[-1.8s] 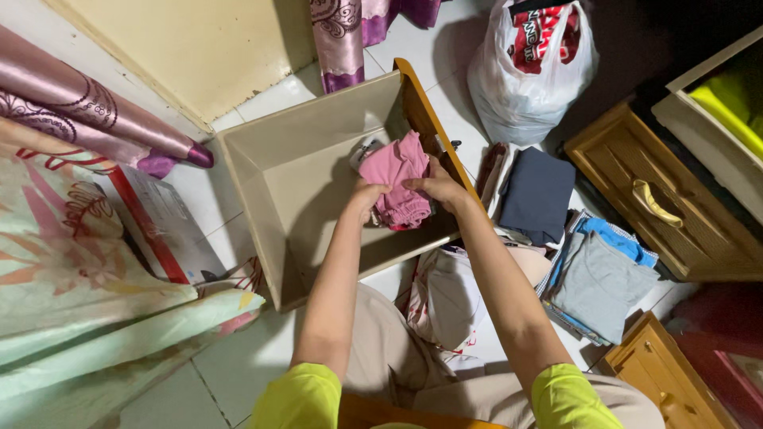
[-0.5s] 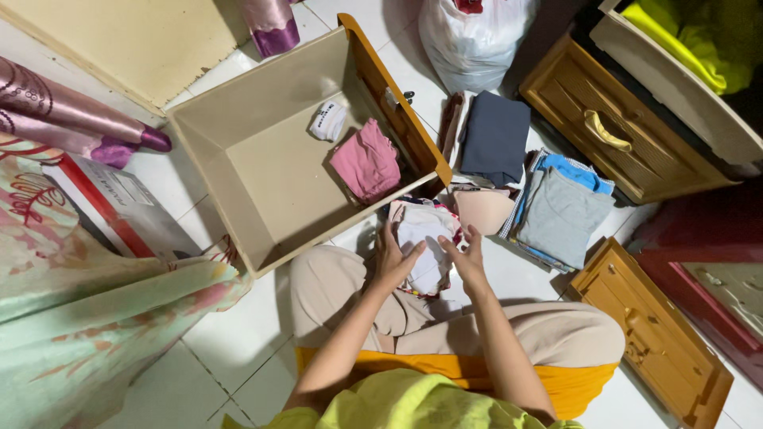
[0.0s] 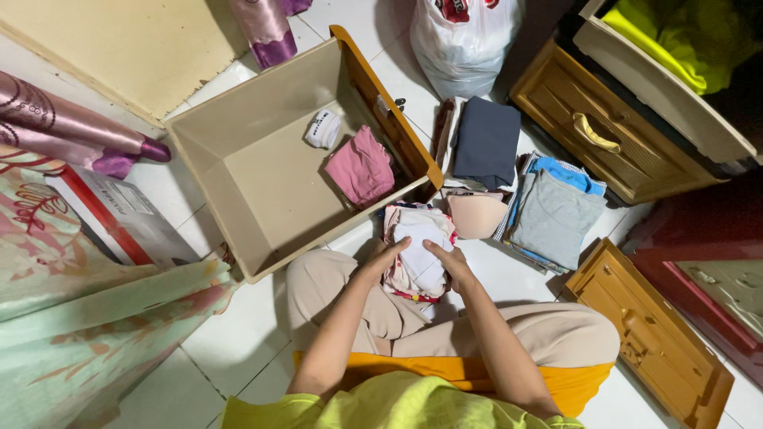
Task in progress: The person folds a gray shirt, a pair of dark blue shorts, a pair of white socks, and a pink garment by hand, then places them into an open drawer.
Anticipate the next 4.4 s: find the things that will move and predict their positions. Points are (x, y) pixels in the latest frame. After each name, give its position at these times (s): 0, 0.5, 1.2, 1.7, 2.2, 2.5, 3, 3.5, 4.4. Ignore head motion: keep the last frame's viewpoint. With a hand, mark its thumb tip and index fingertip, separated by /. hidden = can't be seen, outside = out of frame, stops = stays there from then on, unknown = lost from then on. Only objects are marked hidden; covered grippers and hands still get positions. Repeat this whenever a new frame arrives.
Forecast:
stack of white and floral garments: (418, 249) (440, 256) (342, 137) (357, 155) (356, 151) (358, 159) (360, 155) (366, 154) (366, 154)
bundle of beige bras: (478, 214) (478, 214) (478, 214) (478, 214) (478, 214) (478, 214) (478, 214) (483, 210) (459, 217)
left hand: (409, 241)/(404, 231) (432, 264)/(433, 249) (329, 145)/(318, 121) (358, 163)/(351, 155) (364, 163)/(360, 133) (369, 171)/(360, 142) (371, 161)/(356, 140) (470, 217)/(454, 200) (454, 210)/(433, 218)
right hand: (427, 243)/(447, 251) (462, 252)/(459, 239) (360, 126)/(363, 111) (371, 152)/(392, 120) (383, 174)/(374, 150) (383, 180)/(378, 165) (396, 163)/(394, 146) (506, 198)/(507, 184) (458, 229)/(484, 204)

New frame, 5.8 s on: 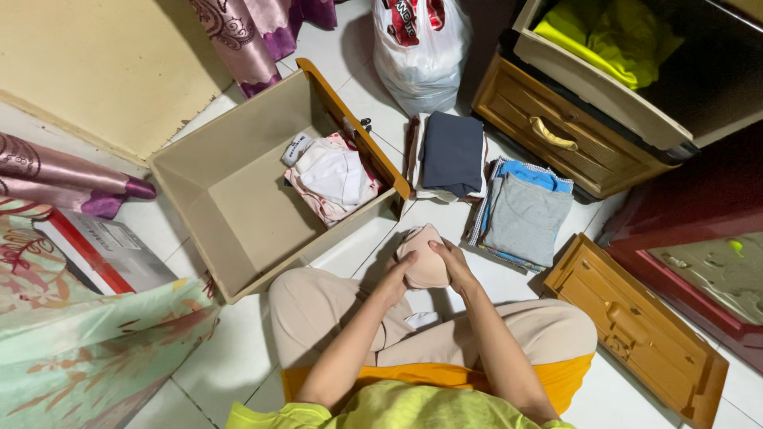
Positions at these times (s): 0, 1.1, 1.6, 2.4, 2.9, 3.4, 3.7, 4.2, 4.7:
bundle of beige bras: (423, 257) (366, 243) (354, 234) (374, 184) (374, 147) (383, 153) (383, 154) (385, 152) (389, 150)
beige drawer with brown front: (274, 184) (279, 182) (323, 182) (327, 196) stops
clothes stack topped with navy shorts: (451, 154) (451, 154) (451, 154) (451, 154) (451, 154) (451, 154) (451, 154) (451, 154) (466, 155)
left hand: (414, 253)/(411, 241) (325, 244)/(349, 226) (308, 237)/(332, 221) (336, 170)/(361, 162) (348, 130)/(339, 141) (365, 129)/(349, 145) (380, 136)/(357, 133) (379, 136)/(355, 136) (453, 198)/(442, 181)
right hand: (433, 243)/(429, 239) (400, 208)/(409, 183) (425, 257)/(437, 222) (375, 190)/(396, 153) (364, 139)/(376, 134) (379, 140)/(399, 135) (376, 151)/(402, 135) (388, 167)/(401, 142) (500, 180)/(492, 188)

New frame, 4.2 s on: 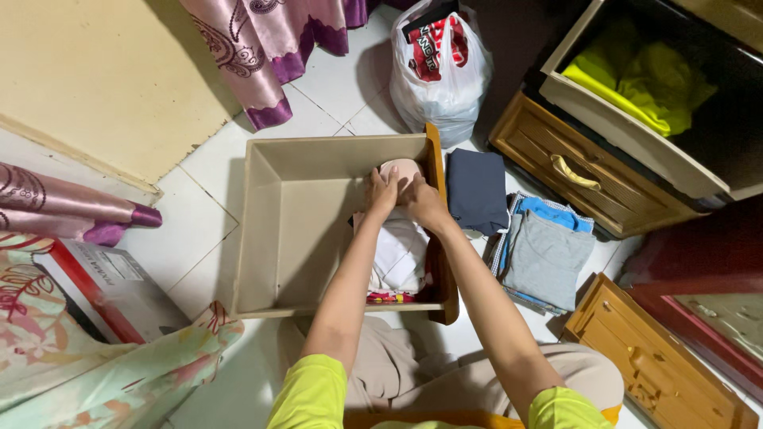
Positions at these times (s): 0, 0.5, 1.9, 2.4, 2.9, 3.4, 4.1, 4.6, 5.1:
clothes stack topped with navy shorts: (477, 189) (482, 184) (532, 133) (511, 228) (397, 209) (315, 190) (311, 203) (315, 210) (318, 207)
left hand: (398, 167)/(372, 165) (482, 237)/(470, 219) (496, 244)/(501, 237) (451, 219)/(469, 209) (292, 213)/(324, 192) (280, 199)/(252, 177) (264, 192)/(253, 180) (324, 250)/(323, 201) (321, 237)/(301, 199)
right hand: (408, 199)/(421, 174) (519, 212)/(509, 218) (555, 165)/(543, 160) (572, 258)/(555, 247) (452, 216)/(438, 210) (341, 187)/(344, 173) (323, 192)/(353, 175) (330, 215)/(365, 188) (326, 238)/(344, 188)

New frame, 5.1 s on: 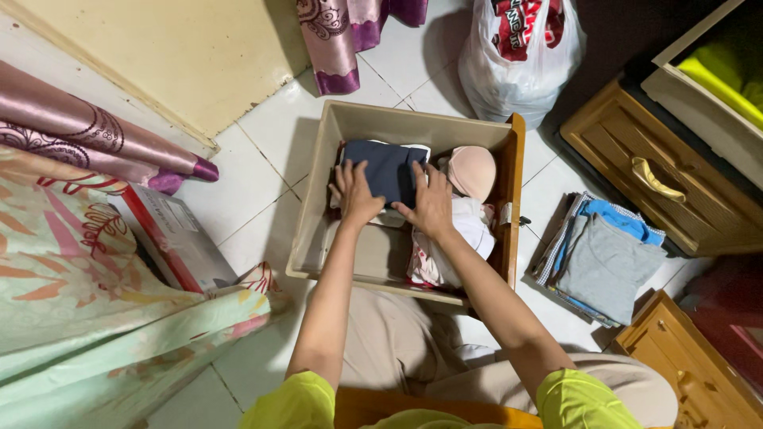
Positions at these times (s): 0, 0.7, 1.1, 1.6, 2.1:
left hand: (383, 206)/(370, 164) (352, 177)/(371, 189) (359, 193)/(347, 201) (390, 196)/(386, 170) (407, 179)/(381, 149)
right hand: (393, 207)/(421, 158) (388, 256)/(391, 216) (398, 244)/(404, 233) (407, 219)/(402, 190) (433, 176)/(434, 174)

